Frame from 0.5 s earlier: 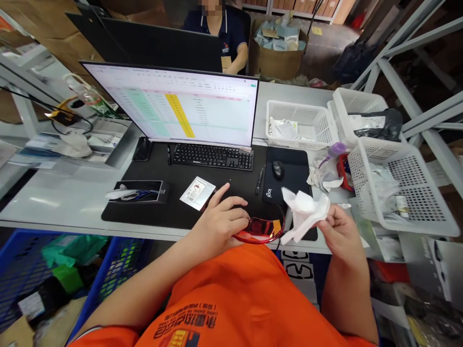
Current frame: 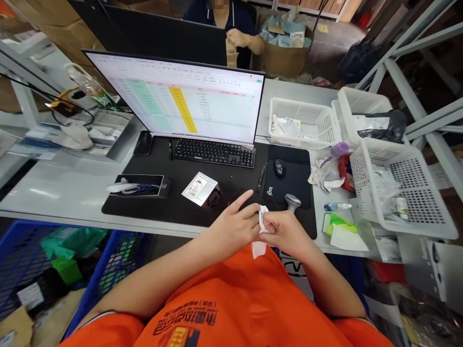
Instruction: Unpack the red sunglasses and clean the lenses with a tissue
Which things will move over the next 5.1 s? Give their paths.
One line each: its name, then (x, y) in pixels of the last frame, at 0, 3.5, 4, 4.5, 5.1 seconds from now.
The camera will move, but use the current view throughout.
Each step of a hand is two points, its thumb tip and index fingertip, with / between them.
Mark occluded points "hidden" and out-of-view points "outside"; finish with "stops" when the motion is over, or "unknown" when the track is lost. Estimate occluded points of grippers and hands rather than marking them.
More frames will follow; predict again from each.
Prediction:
red sunglasses: hidden hidden (250, 213) (258, 196) (267, 188)
white tissue: (261, 231) hidden (304, 201) (246, 214) (252, 204)
left hand: (255, 227)/(254, 228) (248, 230)/(244, 232) (241, 219)/(232, 222) (234, 208)/(239, 207) (247, 203)/(247, 204)

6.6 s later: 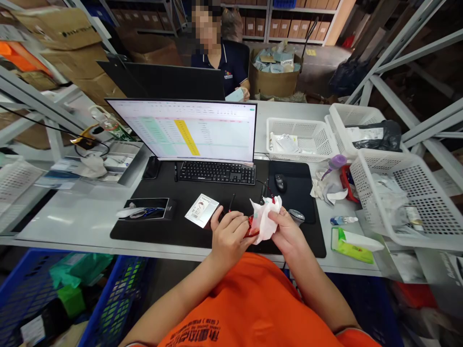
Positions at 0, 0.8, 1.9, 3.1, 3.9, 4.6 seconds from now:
red sunglasses: (253, 227) (263, 242) hidden (258, 215) (247, 216) (239, 217)
white tissue: (259, 223) (291, 226) (262, 257) (273, 243) (260, 240) (253, 242)
left hand: (256, 227)/(250, 230) (253, 238)/(254, 239) (253, 246)/(253, 249) (239, 223)/(232, 206) (253, 231)/(251, 209) (245, 235)/(235, 206)

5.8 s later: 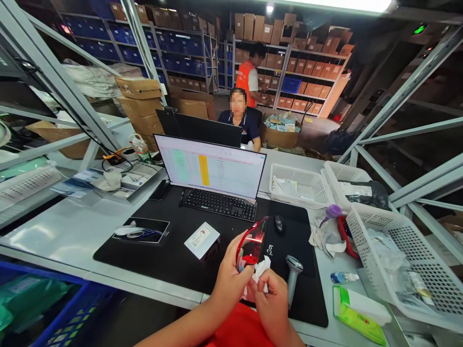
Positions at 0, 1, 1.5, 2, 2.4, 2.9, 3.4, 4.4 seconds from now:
red sunglasses: (251, 246) (233, 247) (236, 251) (239, 253) (249, 252) (250, 257) (250, 264) (257, 275)
white tissue: (260, 273) (274, 268) (274, 271) (274, 274) (277, 284) (277, 289) (276, 288) (290, 278)
left hand: (247, 265)/(249, 235) (238, 247)/(239, 231) (240, 255)/(241, 236) (240, 263)/(240, 237) (239, 266)/(250, 239) (238, 273)/(252, 243) (238, 282)/(256, 246) (239, 288)/(260, 253)
right hand: (252, 274)/(261, 295) (275, 267)/(278, 265) unknown

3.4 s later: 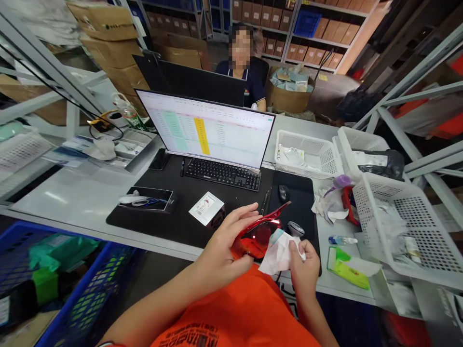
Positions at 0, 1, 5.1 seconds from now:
white tissue: (279, 253) (294, 244) hidden
right hand: (292, 241)/(301, 257) (292, 240)/(290, 229) unknown

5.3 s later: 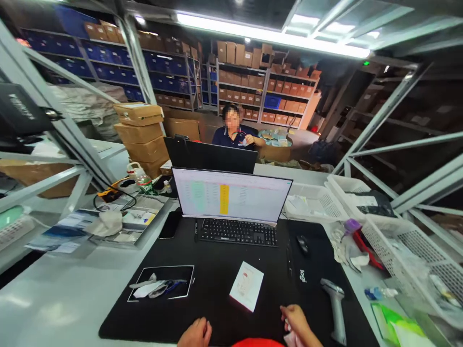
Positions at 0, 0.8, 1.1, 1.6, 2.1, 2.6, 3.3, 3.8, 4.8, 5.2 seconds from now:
white tissue: (291, 338) (296, 345) (297, 345) (298, 342) (297, 339) (292, 333) (288, 325) (290, 331) (292, 336) (292, 338)
right hand: (273, 297)/(281, 316) (278, 304)/(281, 317) (279, 303)/(283, 318) (280, 306)/(285, 320) (280, 308)/(285, 321) (277, 306)/(285, 320) stops

